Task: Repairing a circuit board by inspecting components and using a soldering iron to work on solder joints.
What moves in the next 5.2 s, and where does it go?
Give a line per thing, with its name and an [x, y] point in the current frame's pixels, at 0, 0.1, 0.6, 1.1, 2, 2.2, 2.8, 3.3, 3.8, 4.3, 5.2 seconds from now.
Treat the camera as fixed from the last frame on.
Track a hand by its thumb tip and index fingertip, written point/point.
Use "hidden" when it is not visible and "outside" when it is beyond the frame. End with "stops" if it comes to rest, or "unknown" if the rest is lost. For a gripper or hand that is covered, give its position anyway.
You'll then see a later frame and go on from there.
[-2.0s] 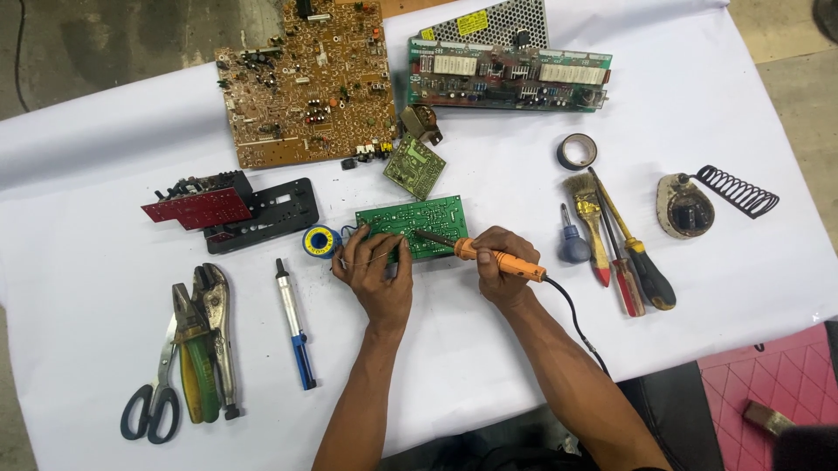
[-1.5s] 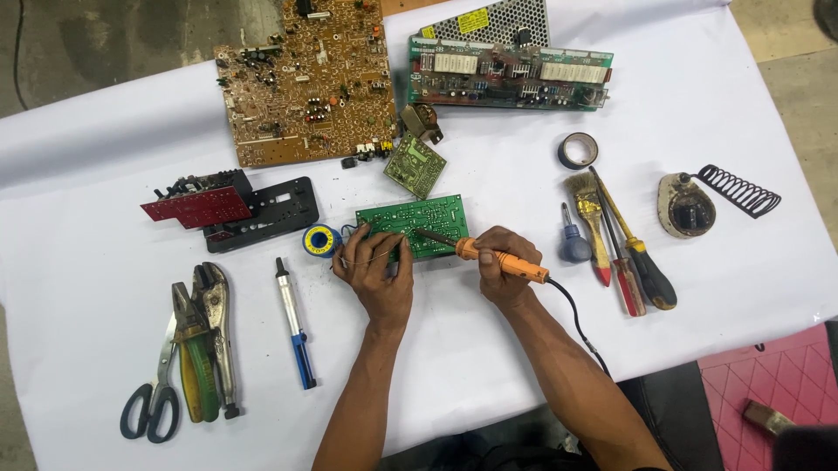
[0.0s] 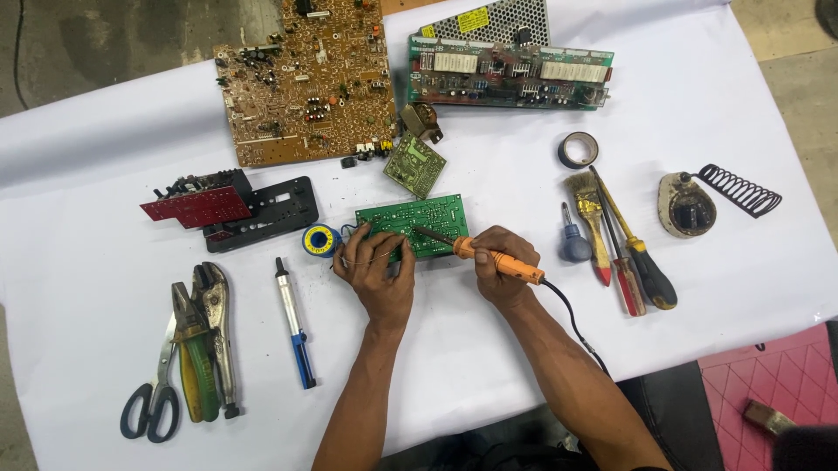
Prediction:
orange soldering iron: [486, 256] [487, 258] [485, 256] [485, 255] [488, 257] [484, 254] [494, 250] [475, 235] [442, 252] [440, 251] [488, 247]
right hand: [480, 247]/[474, 246] [481, 247]/[475, 247] [477, 247]/[473, 247] [476, 244]/[473, 246] [481, 244]/[477, 248] [474, 242]/[474, 248] [489, 240]/[481, 240] [441, 242]/[447, 225] [427, 244]/[424, 241] [423, 241]/[423, 242] [482, 256]/[471, 234]

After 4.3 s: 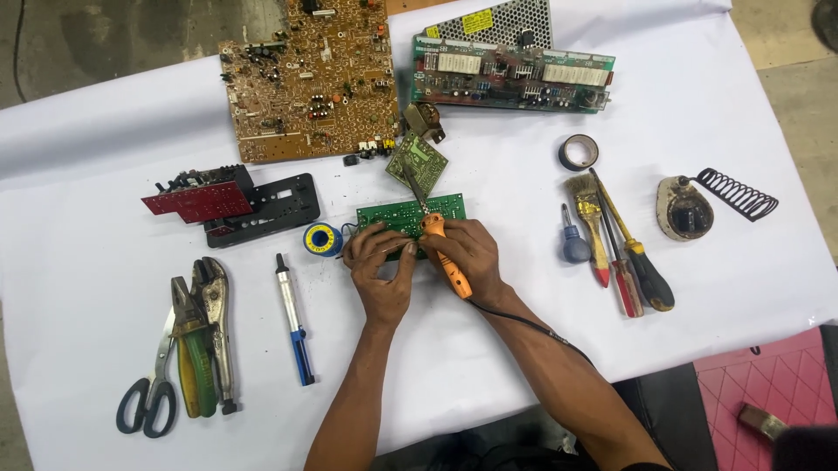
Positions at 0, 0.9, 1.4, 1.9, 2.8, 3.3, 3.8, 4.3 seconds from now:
orange soldering iron: [443, 249] [490, 245] [500, 247] [497, 247] [492, 246] [491, 246] [495, 244] [488, 244]
thin solder wire strand: [390, 251] [382, 251] [377, 243] stops
left hand: [411, 242]/[409, 244] [402, 240]/[401, 241] [393, 237]/[394, 235] stops
right hand: [425, 239]/[425, 240] [484, 255]/[473, 233] [496, 247]/[483, 236] [492, 245]/[480, 237] [487, 245]/[476, 234] stops

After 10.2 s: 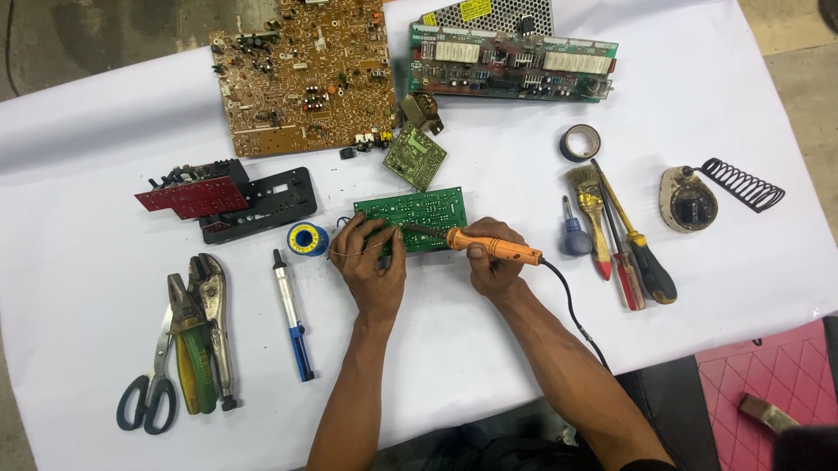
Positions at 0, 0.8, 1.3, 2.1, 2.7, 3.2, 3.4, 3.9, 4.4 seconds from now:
orange soldering iron: [482, 245] [478, 245] [477, 245] [463, 230] [435, 237] [437, 235] [436, 235] [439, 233] [451, 225]
thin solder wire strand: [375, 243] [374, 244] [375, 244] [376, 250] [375, 246] [389, 232] [391, 233] [397, 231] [404, 229]
left hand: [396, 230]/[395, 229] [396, 230]/[395, 229] [396, 230]/[395, 228] [401, 234]/[401, 235] [402, 236]/[402, 235] [393, 234]/[388, 230] [387, 230]/[387, 226] [374, 232]/[384, 230] [382, 233]/[393, 233]
right hand: [471, 241]/[462, 228] [466, 243]/[457, 230] [467, 242]/[459, 231] [443, 229]/[448, 209] [411, 233]/[410, 231] [416, 233]/[414, 234] [415, 234]/[412, 235] [421, 229]/[417, 232] [425, 221]/[426, 222]

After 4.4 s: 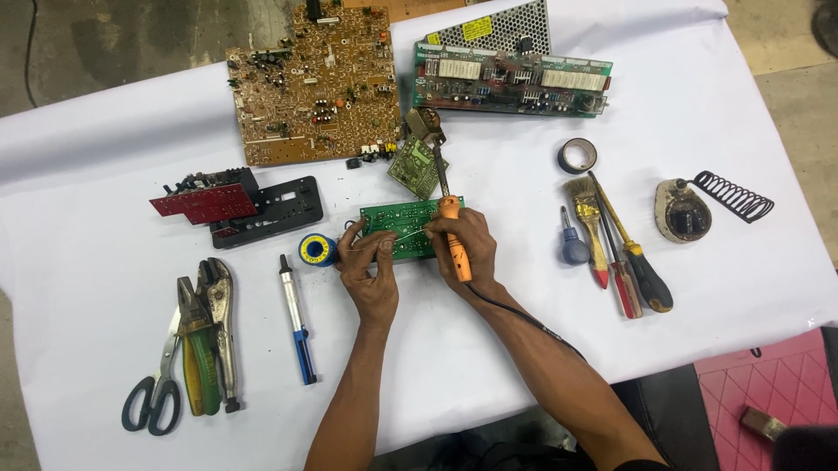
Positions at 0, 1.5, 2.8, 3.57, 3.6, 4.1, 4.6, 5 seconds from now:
orange soldering iron: [453, 232] [474, 223] [490, 252] [488, 253] stops
thin solder wire strand: [407, 235] [373, 234] [375, 238] [378, 239] [378, 239] [373, 260] stops
right hand: [428, 228]/[429, 229] [460, 227]/[460, 199] [483, 251]/[473, 238] [480, 251]/[471, 237] stops

